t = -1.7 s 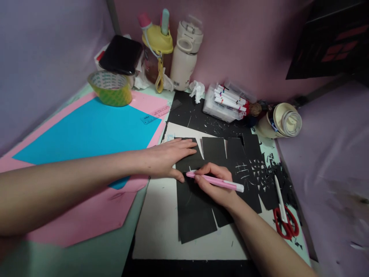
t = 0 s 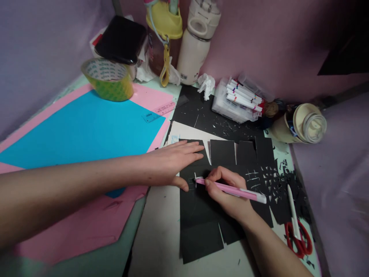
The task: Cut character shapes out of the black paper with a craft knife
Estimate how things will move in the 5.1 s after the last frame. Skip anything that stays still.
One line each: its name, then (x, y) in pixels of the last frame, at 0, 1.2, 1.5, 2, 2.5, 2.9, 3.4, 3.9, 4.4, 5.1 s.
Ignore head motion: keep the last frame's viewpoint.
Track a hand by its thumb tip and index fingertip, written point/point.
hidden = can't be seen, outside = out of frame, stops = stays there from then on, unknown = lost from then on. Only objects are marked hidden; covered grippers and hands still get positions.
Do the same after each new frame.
pink craft knife: (231, 190) (227, 190) (226, 190) (226, 189) (226, 190) (228, 190) (227, 190) (231, 188) (234, 189) (228, 199)
right hand: (206, 181)/(212, 189) (202, 183)/(205, 188) (201, 183)/(204, 187) (201, 182)/(204, 187) (202, 183)/(205, 187) (202, 181)/(208, 187) (201, 182)/(206, 187) (206, 180)/(213, 187) (210, 178)/(219, 188) (199, 184)/(201, 188)

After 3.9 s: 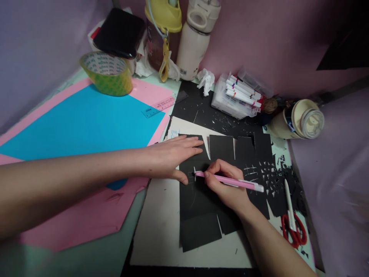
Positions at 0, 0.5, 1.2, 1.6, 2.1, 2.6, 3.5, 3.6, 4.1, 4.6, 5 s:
pink craft knife: (229, 181) (232, 182) (226, 191) (224, 191) (216, 207) (219, 211) (214, 208) (213, 210) (215, 216) (210, 212) (214, 213)
right hand: (205, 174)/(211, 180) (208, 172)/(217, 181) (198, 178)/(200, 181) (196, 178)/(199, 181) (194, 182)/(195, 186) (197, 184)/(196, 191) (193, 181)/(194, 186) (194, 182)/(192, 187) (195, 185)/(193, 195) (193, 182)/(190, 188) (194, 184)/(193, 195)

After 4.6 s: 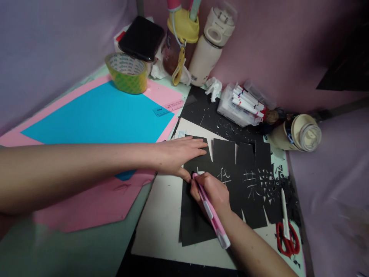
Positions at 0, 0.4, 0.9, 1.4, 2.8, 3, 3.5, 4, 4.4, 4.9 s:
pink craft knife: (210, 210) (214, 211) (216, 213) (217, 212) (225, 195) (226, 193) (229, 190) (231, 189) (231, 189) (229, 192)
right hand: (195, 181)/(193, 185) (197, 182)/(196, 192) (198, 183)/(199, 196) (198, 184)/(199, 196) (203, 182)/(204, 187) (203, 180)/(205, 187) (206, 178)/(211, 189) (209, 176)/(215, 189) (210, 176)/(218, 188) (207, 179)/(211, 188)

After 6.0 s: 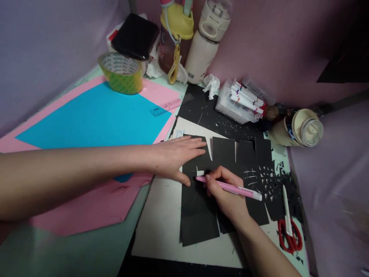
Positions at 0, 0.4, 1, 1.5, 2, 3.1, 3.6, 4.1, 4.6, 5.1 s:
pink craft knife: (229, 188) (232, 188) (224, 192) (232, 192) (208, 184) (311, 195) (310, 205) (285, 192) (252, 183) (252, 183)
left hand: (190, 185)/(205, 153) (190, 185)/(205, 154) (190, 185)/(205, 153) (187, 191)/(205, 154) (189, 189)/(206, 153) (190, 186)/(205, 152) (190, 185)/(205, 151) (192, 178)/(207, 153) (191, 177)/(202, 177) (192, 197)/(195, 192)
right hand: (205, 177)/(210, 187) (210, 176)/(217, 189) (202, 181)/(205, 186) (209, 179)/(211, 175) (193, 175)/(198, 174) (290, 172)/(296, 170) (306, 185)/(303, 183) (272, 178)/(277, 177) (235, 180)/(242, 169) (235, 180)/(242, 168)

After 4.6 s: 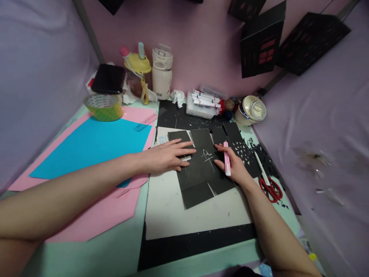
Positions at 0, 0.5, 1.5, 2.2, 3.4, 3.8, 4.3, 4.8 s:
pink craft knife: (227, 158) (227, 159) (227, 159) (242, 164) (204, 168) stops
left hand: (179, 169)/(189, 167) (182, 181)/(185, 179) (187, 179)/(181, 143) unknown
right hand: (215, 161)/(217, 151) (215, 161)/(217, 151) (215, 160)/(217, 151) (227, 156)/(221, 155) (189, 167)/(187, 167) stops

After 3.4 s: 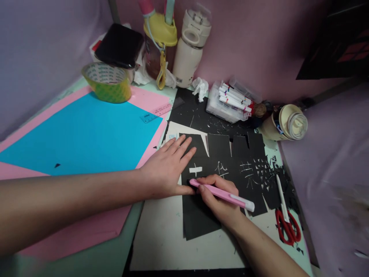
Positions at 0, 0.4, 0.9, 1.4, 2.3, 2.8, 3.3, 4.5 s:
pink craft knife: (221, 194) (221, 192) (220, 191) (220, 191) (223, 189) (226, 189) (230, 188) (237, 186)
right hand: (201, 185)/(198, 185) (200, 184)/(197, 186) (199, 184)/(196, 185) (199, 183)/(196, 184) (201, 181)/(200, 185) (203, 180)/(203, 185) (207, 180)/(207, 185) (213, 177)/(215, 184)

